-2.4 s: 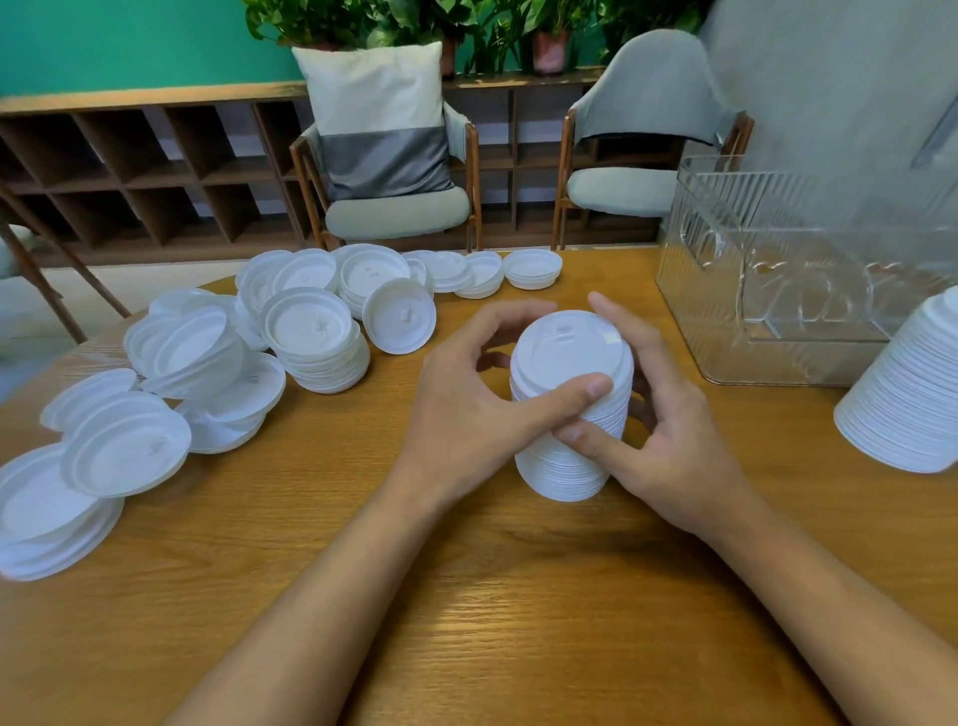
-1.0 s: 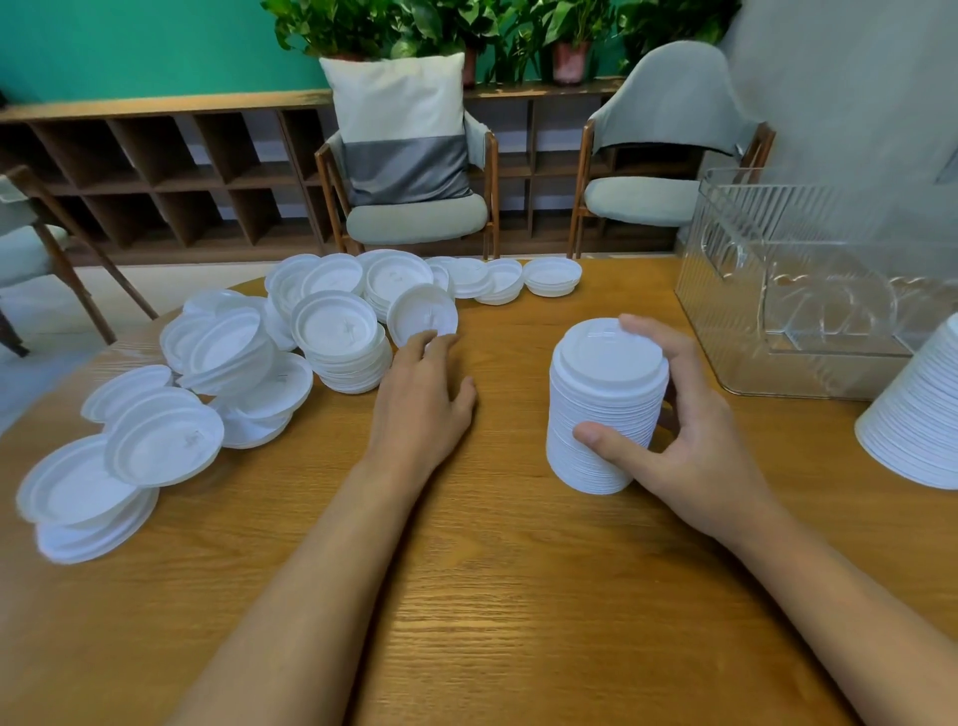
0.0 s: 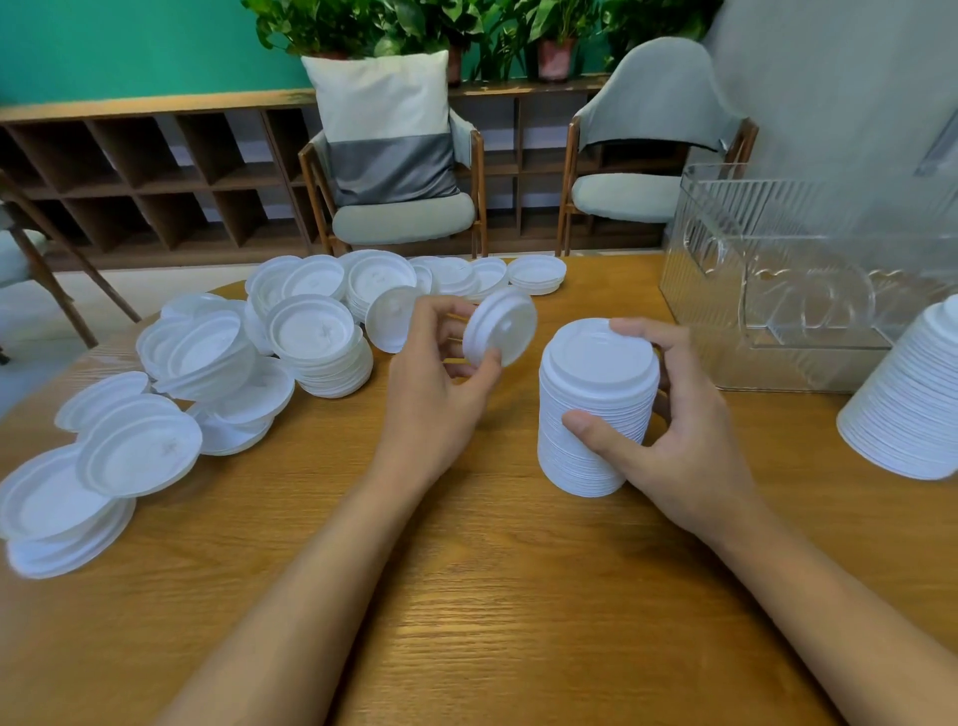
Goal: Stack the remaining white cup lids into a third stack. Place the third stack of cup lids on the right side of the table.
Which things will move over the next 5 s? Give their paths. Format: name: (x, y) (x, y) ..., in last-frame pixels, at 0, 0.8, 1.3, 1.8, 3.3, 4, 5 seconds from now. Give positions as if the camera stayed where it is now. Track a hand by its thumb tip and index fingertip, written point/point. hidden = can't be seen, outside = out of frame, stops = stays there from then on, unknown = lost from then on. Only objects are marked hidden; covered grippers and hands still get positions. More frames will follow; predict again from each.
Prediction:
tall stack of white cup lids: (596, 407) (580, 416) (579, 416) (579, 416) (807, 411) (845, 382) (843, 380)
white cup lid: (500, 328) (582, 362) (580, 362) (582, 367) (834, 345) (871, 320) (876, 322)
left hand: (496, 354)/(476, 319) (540, 338)/(545, 334) (607, 379)/(573, 321) (617, 397)/(584, 339) (578, 426)/(577, 439) (578, 425)/(579, 440) (411, 424)/(386, 348)
right hand: (575, 424)/(613, 328) (565, 432)/(605, 306) (566, 433)/(599, 312) (571, 441)/(589, 337) (740, 456)/(878, 342) (772, 430)/(947, 320) (465, 435)/(503, 338)

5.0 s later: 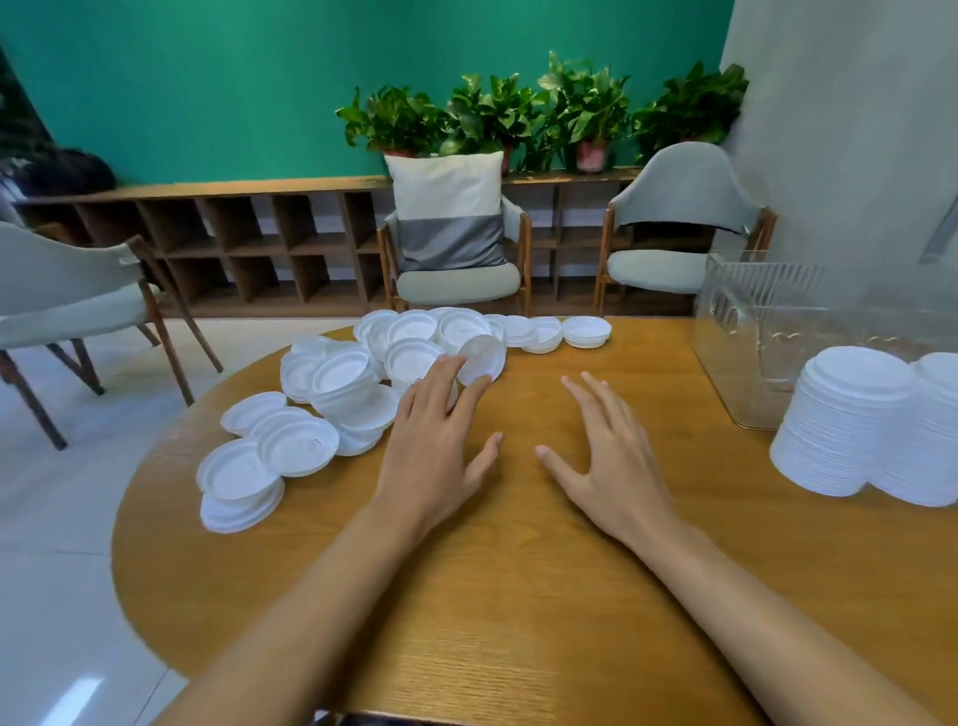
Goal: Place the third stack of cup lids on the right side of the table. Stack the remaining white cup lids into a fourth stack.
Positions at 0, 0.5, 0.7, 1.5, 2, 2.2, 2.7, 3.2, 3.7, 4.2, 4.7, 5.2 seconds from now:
short stack of upturned white cup lids: (412, 365) (412, 365) (437, 383) (592, 410) (577, 410) (577, 410) (578, 400) (537, 379) (544, 372) stops
white cup lid: hidden hidden hidden (585, 400) (573, 370) (588, 371) (634, 398) (600, 444) (600, 454) hidden hidden hidden
white cup lid: hidden hidden hidden hidden hidden hidden (572, 395) (528, 373) (581, 408) (592, 436) (595, 442) (601, 445)
left hand: (498, 434)/(481, 377) (459, 399)/(426, 325) (457, 402)/(433, 343) (590, 406)/(592, 375) (561, 383)/(563, 382) (565, 381)/(567, 376) (576, 417)/(575, 389) (520, 402)/(524, 389) (570, 407)/(566, 377) (599, 444)/(575, 406) (615, 456)/(587, 413) (601, 430)/(590, 427)
right hand: (539, 445)/(568, 374) (466, 413)/(483, 354) (458, 420)/(467, 359) (599, 446)/(603, 378) (585, 425)/(615, 359) (588, 421)/(620, 353) (623, 422)/(642, 374) (592, 466)/(603, 415) (586, 473)/(607, 390) (586, 474)/(603, 403) (588, 481)/(606, 397) (591, 483)/(604, 408)

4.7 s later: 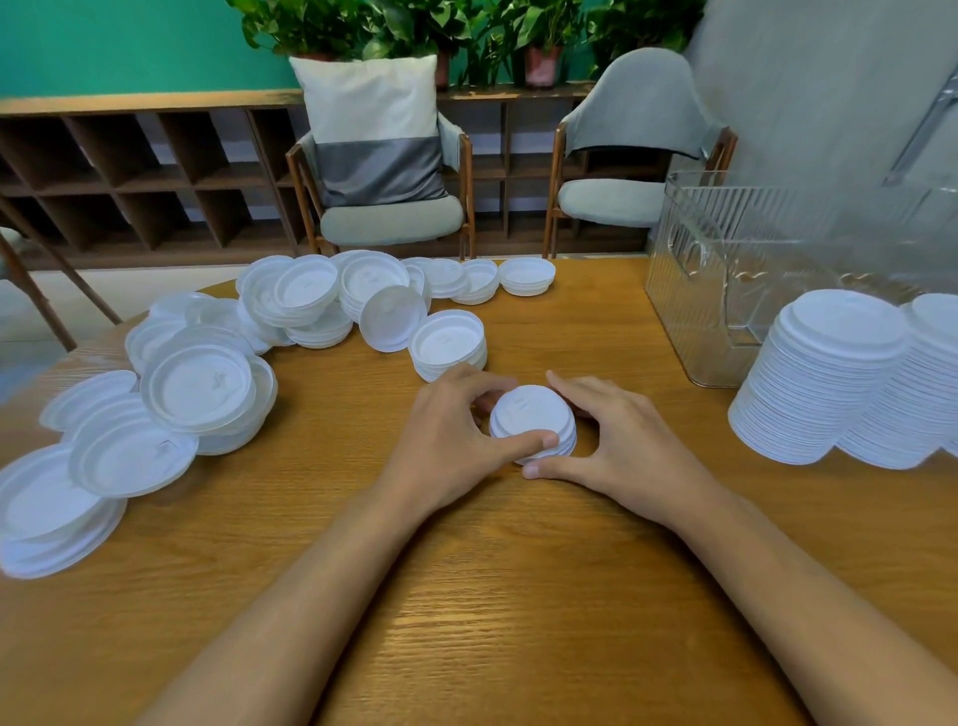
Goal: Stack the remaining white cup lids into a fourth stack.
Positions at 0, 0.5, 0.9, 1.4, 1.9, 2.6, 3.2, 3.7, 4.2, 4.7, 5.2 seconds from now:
white cup lid: (448, 338) (448, 338) (450, 337) (506, 353) (522, 402) (524, 418) (527, 422) (529, 420) (531, 418) hidden hidden
white cup lid: hidden hidden hidden (441, 341) (441, 341) (441, 341) (441, 341) (444, 343) (465, 341) (523, 394) (532, 408)
left hand: (556, 437)/(524, 381) (538, 406)/(526, 399) (446, 375)/(461, 355) (497, 372)/(488, 331) (518, 406)/(512, 379) (559, 439)/(512, 403) (570, 447)/(498, 415) (441, 384)/(457, 352) (470, 363)/(467, 334) (509, 395)/(508, 368) (540, 429)/(517, 367)
right hand: (523, 468)/(547, 360) (526, 472)/(545, 373) (518, 457)/(542, 370) (520, 456)/(546, 358) (521, 455)/(540, 359) (514, 479)/(533, 366) (515, 480)/(530, 382) (514, 466)/(535, 364) (516, 466)/(533, 382) (518, 459)/(542, 353) (520, 460)/(540, 367)

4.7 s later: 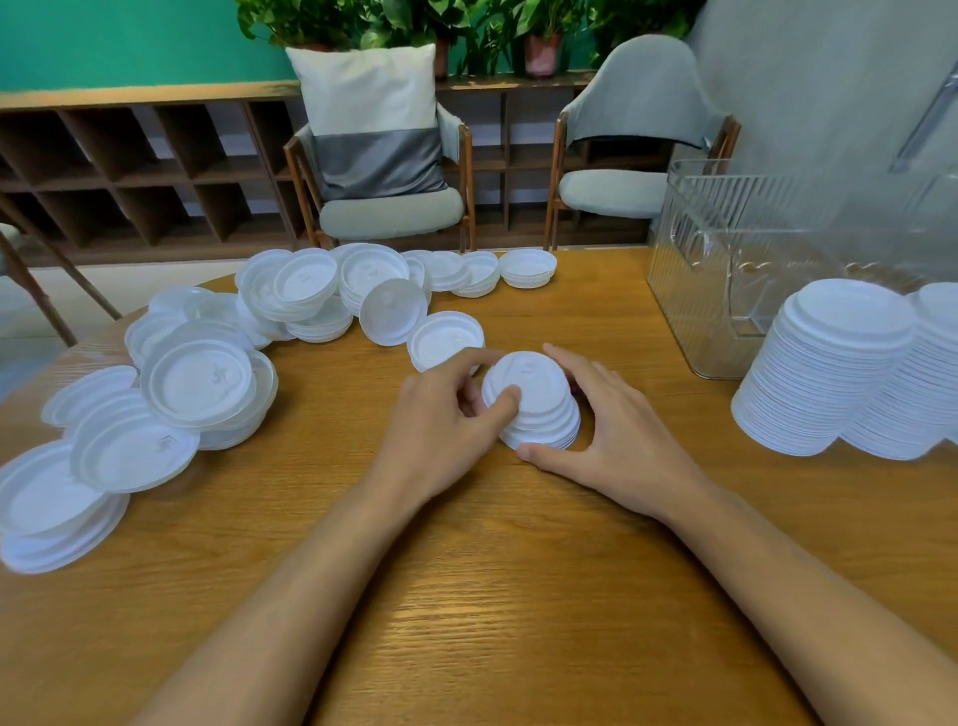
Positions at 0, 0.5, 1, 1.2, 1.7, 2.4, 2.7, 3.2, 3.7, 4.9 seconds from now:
white cup lid: (525, 386) (534, 400) (534, 407) (536, 408) (533, 408) (539, 413) hidden hidden hidden hidden
white cup lid: (446, 338) (446, 338) (446, 338) (446, 338) (452, 339) (511, 365) (535, 397) (528, 398) (532, 402) (540, 406)
white cup lid: hidden hidden hidden hidden hidden hidden (459, 348) (459, 348) (459, 348) (507, 356)
left hand: (511, 388)/(510, 361) (542, 421)/(519, 360) (558, 437)/(521, 383) (525, 388)/(504, 370) (445, 380)/(462, 358) (486, 360)/(486, 322) (514, 390)/(513, 378) (546, 415)/(513, 356) (555, 429)/(519, 372) (478, 353)/(494, 336)
right hand: (520, 451)/(544, 345) (522, 453)/(542, 359) (517, 466)/(543, 360) (516, 455)/(543, 358) (518, 455)/(534, 363) (518, 446)/(542, 344) (519, 445)/(542, 349) (516, 452)/(544, 353) (514, 458)/(546, 355) (516, 445)/(541, 346)

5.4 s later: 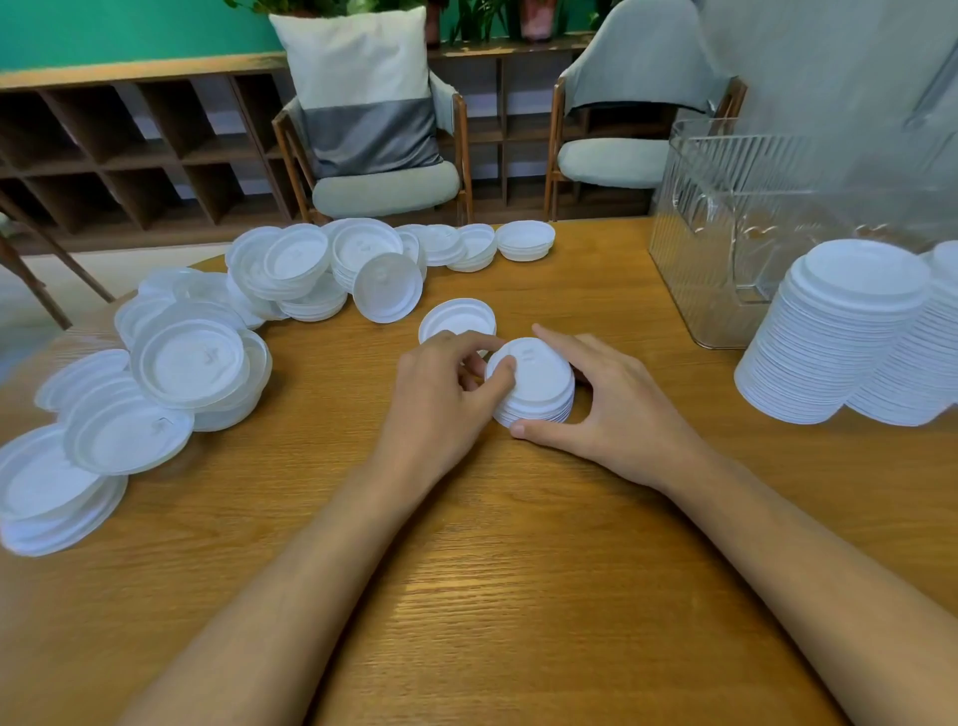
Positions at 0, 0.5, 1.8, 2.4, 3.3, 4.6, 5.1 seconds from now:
white cup lid: (457, 322) (457, 322) (457, 322) (453, 325) (529, 367) stops
left hand: (509, 358)/(506, 348) (536, 387)/(520, 336) (527, 366)/(503, 347) (459, 360)/(449, 347) (505, 348)/(498, 330) (478, 348)/(471, 333) (458, 335)/(461, 308)

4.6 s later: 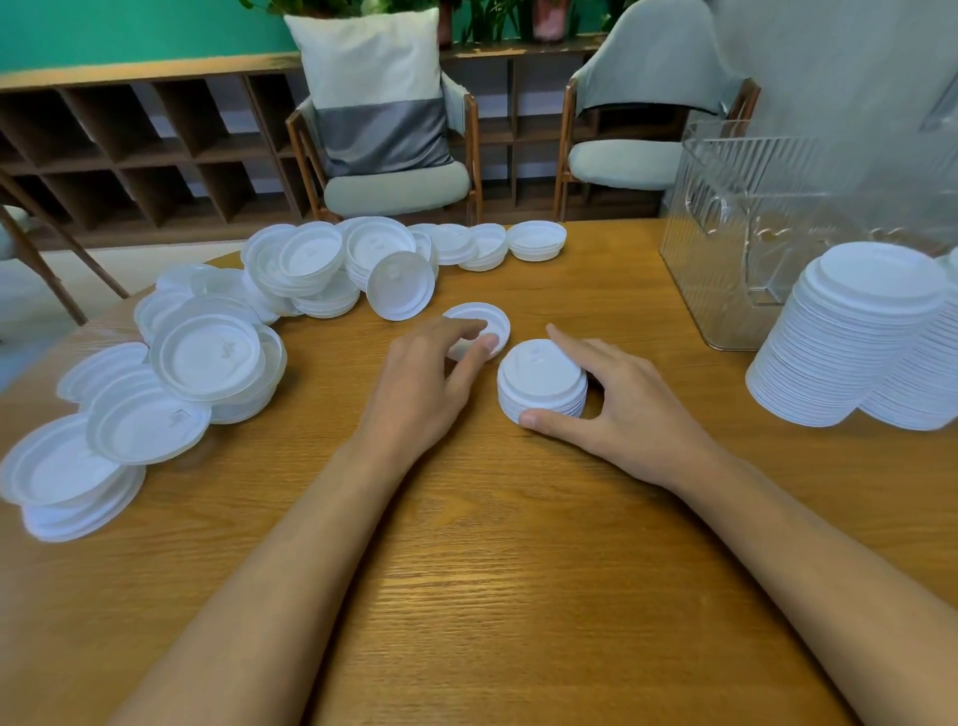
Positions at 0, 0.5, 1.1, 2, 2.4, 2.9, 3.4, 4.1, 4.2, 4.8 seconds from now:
white cup lid: (476, 328) (472, 318) (547, 357) (541, 368) (542, 368) (539, 367) (540, 372) hidden hidden hidden
white cup lid: (400, 286) (400, 286) (400, 286) (400, 286) (400, 286) (423, 310) (493, 322) (526, 356) (525, 355) (535, 366)
left hand: (490, 346)/(482, 331) (471, 333)/(474, 306) (536, 364)/(526, 344) (565, 393)/(524, 348) (426, 324)/(419, 284) (397, 302)/(398, 266) (464, 339)/(475, 311) (539, 360)/(512, 332) (533, 365)/(506, 312) (540, 388)/(523, 303)

